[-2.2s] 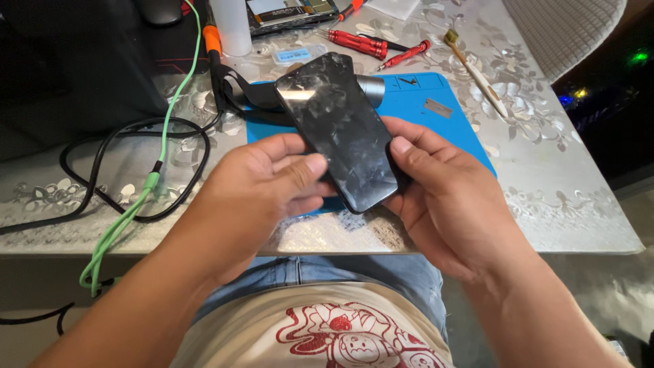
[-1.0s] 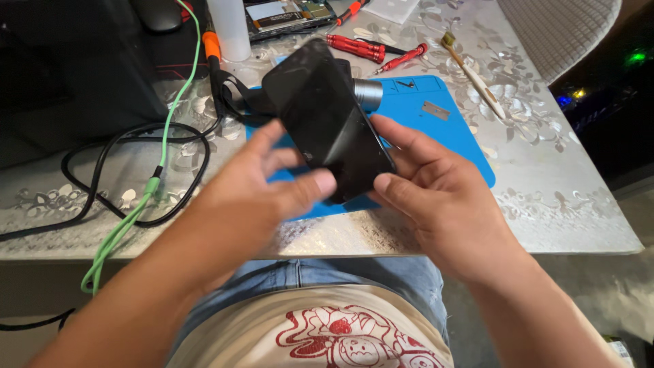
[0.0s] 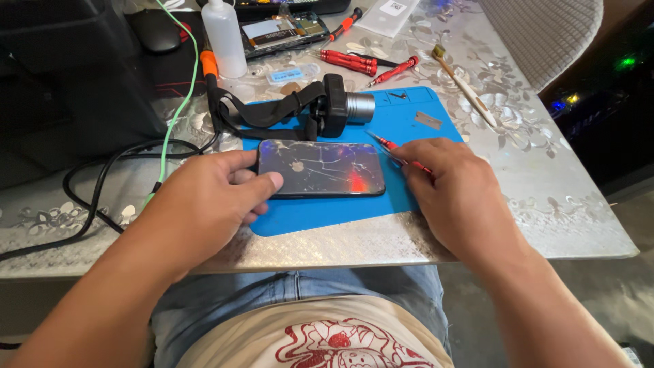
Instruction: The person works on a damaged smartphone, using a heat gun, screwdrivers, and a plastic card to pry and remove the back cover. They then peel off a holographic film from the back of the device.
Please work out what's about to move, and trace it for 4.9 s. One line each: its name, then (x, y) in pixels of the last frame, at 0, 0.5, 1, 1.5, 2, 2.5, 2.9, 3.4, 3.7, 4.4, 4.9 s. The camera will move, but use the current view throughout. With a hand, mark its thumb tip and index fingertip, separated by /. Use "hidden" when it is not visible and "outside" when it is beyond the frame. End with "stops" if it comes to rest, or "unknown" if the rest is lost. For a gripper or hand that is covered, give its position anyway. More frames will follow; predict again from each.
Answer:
black smartphone with cracked back: (320, 169) (333, 173) stops
black headlamp with silver lens: (331, 105) (331, 105) (342, 111) (367, 69) (443, 23) (419, 36) (406, 50) (404, 46) (397, 36) stops
red precision screwdriver: (401, 153) (409, 149) (414, 147) (418, 146) (418, 146) (418, 146) (418, 146) (418, 146) (418, 146) (405, 135) (406, 115)
metal tweezers: hidden (398, 149) (413, 151) (431, 153) (431, 153) (431, 153) (431, 153) (431, 153) (431, 153) (398, 137) hidden
left hand: (279, 182)/(278, 167) (290, 169)/(254, 157) (354, 143)/(346, 68) (376, 104)/(371, 28) (455, 37)/outside (420, 21)/(417, 24) (416, 41)/(396, 47) (404, 43)/(383, 18) (384, 77)/(386, 70) (324, 128)/(325, 112) (330, 152)/(326, 136)
right hand: (413, 173)/(397, 150) (411, 162)/(401, 143) (391, 144)/(386, 121) (397, 122)/(403, 73) (469, 42)/(465, 29) (424, 86)/(447, 50) (420, 93)/(428, 67) (425, 107)/(427, 88) (423, 143)/(420, 125) (411, 159)/(403, 137) (413, 132)/(406, 113)

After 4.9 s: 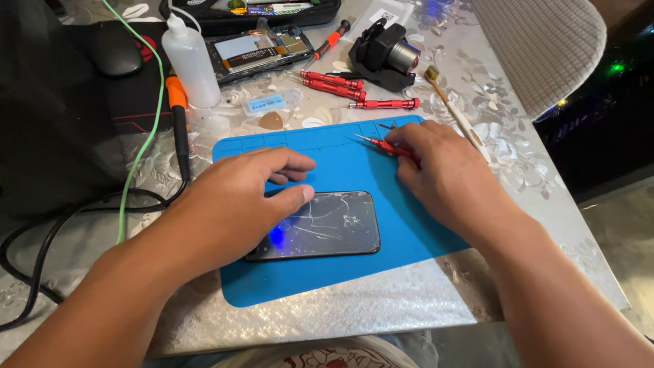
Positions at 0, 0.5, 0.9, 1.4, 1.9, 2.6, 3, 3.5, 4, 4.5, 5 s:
red precision screwdriver: (396, 149) (393, 147) (394, 141) (390, 143) (382, 145) (363, 146) (375, 123) (390, 117) (379, 125) stops
left hand: (311, 194)/(306, 169) (305, 186)/(304, 164) (307, 182)/(307, 162) (310, 185)/(311, 163) (315, 184)/(313, 163) (309, 180)/(308, 162) (310, 180)/(310, 162) (315, 182)/(315, 163) (319, 182)/(320, 164) (318, 180)/(316, 162) (311, 177)/(306, 176)
right hand: (404, 163)/(396, 140) (401, 152)/(399, 129) (405, 151)/(399, 132) (393, 157)/(384, 140) (368, 167)/(361, 148) (356, 172)/(350, 148) (395, 144)/(385, 126) (433, 128)/(425, 112) (436, 156)/(436, 146) (360, 194)/(356, 183) (353, 187)/(348, 174)

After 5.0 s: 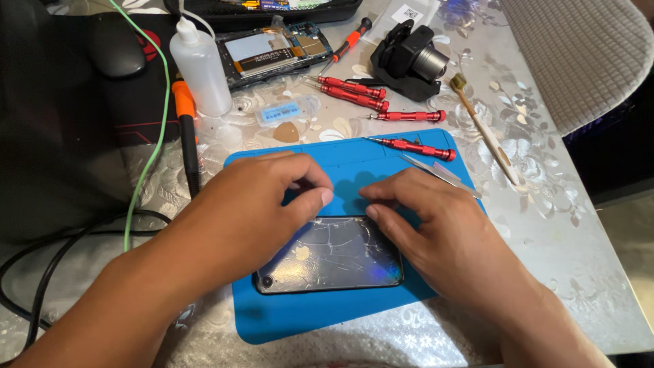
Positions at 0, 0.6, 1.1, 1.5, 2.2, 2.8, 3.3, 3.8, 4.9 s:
left hand: (329, 202)/(322, 197) (297, 207)/(296, 179) (250, 207)/(246, 197) (236, 193)/(244, 178) (244, 203)/(254, 187) (226, 207)/(236, 186) (288, 179)/(293, 148) (336, 126)/(309, 85) (328, 85)/(284, 25)
right hand: (374, 214)/(368, 198) (343, 216)/(335, 183) (287, 235)/(268, 183) (300, 213)/(284, 197) (290, 207)/(280, 186) (279, 208)/(269, 185) (318, 136)/(309, 105) (328, 41)/(315, 19) (316, 25)/(300, 12)

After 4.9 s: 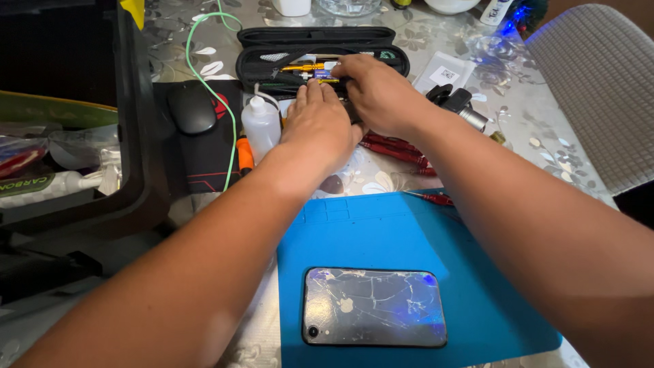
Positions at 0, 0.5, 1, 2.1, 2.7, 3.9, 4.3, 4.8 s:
translucent squeeze bottle: (262, 128) (262, 128) (262, 128) (262, 128) (273, 128) (294, 156) (295, 157) (308, 148)
small blue-purple packet: (323, 74) (333, 66) (340, 74) hidden hidden hidden hidden hidden
left hand: (360, 132)/(321, 82) (366, 127)/(321, 84) (365, 127)/(322, 84) (366, 155)/(345, 134) (289, 143)/(243, 78) (293, 173)/(285, 116) (275, 172)/(282, 116) (254, 118)/(263, 89)
right hand: (350, 82)/(336, 72) (351, 83)/(338, 78) (358, 79)/(345, 73) (314, 84)/(308, 81) (310, 92)/(302, 85) (310, 92)/(305, 85) (309, 92)/(304, 85) (310, 85)/(306, 83)

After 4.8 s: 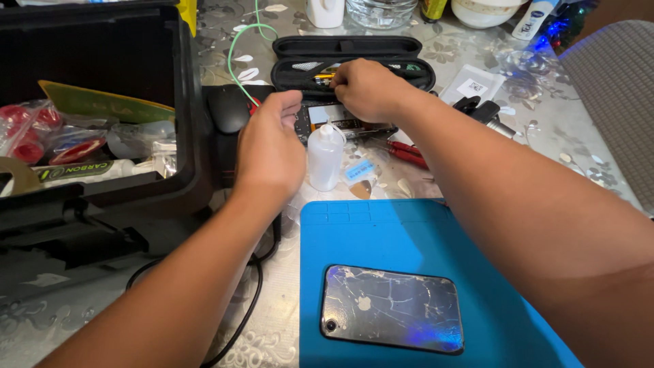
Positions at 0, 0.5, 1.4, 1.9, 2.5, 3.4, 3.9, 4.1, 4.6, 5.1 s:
green plastic pry tool: hidden hidden (339, 79) (328, 77) (331, 86) (321, 56) (334, 31) (429, 150) (379, 225) (397, 221)
flat metal pry blade with white label: hidden hidden hidden hidden (383, 83) (402, 41) (414, 152) (413, 200) (415, 216) (415, 216)
left hand: (286, 121)/(295, 94) (311, 99)/(312, 81) (299, 111)/(306, 86) (320, 88)/(317, 80) (321, 95)/(316, 86) (308, 77)/(307, 70) (323, 45)/(319, 29) (383, 147)/(381, 135) (363, 212)/(361, 195) (403, 178)/(399, 168)
right hand: (339, 91)/(335, 88) (340, 96)/(332, 86) (354, 69)/(357, 63) (374, 67)/(373, 63) (389, 85)/(388, 76) (409, 52)/(406, 34) (409, 150)/(403, 142) (411, 190)/(408, 189) (406, 156)/(397, 156) (355, 79)/(367, 73)

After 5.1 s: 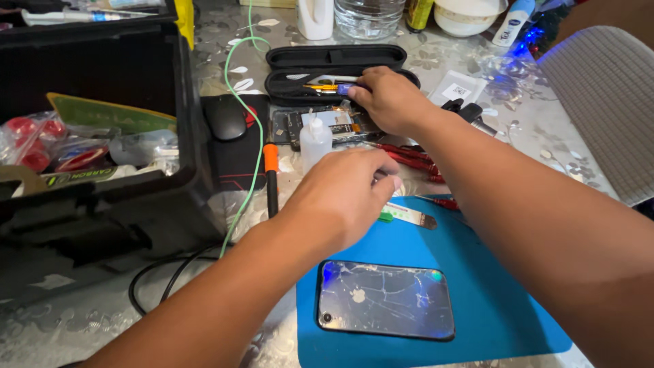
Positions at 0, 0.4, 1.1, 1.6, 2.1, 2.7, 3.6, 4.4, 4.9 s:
white-handled craft knife: (340, 79) (343, 79) (332, 83) (352, 81) (406, 109) (415, 218) (416, 233) (423, 225) (424, 227)
left hand: (393, 181)/(390, 173) (400, 188)/(396, 184) (398, 190)/(398, 187) (399, 192)/(398, 185) (384, 195)/(377, 192) (371, 222)/(381, 212) (352, 232)/(347, 207) (360, 230)/(350, 212) (360, 228)/(352, 212)
right hand: (347, 90)/(358, 84) (344, 90)/(360, 87) (344, 84)/(365, 92) (363, 85)/(376, 93) (441, 119)/(434, 110) (448, 230)/(430, 215) (448, 267)/(437, 245) (447, 257)/(441, 245) (449, 259)/(443, 245)

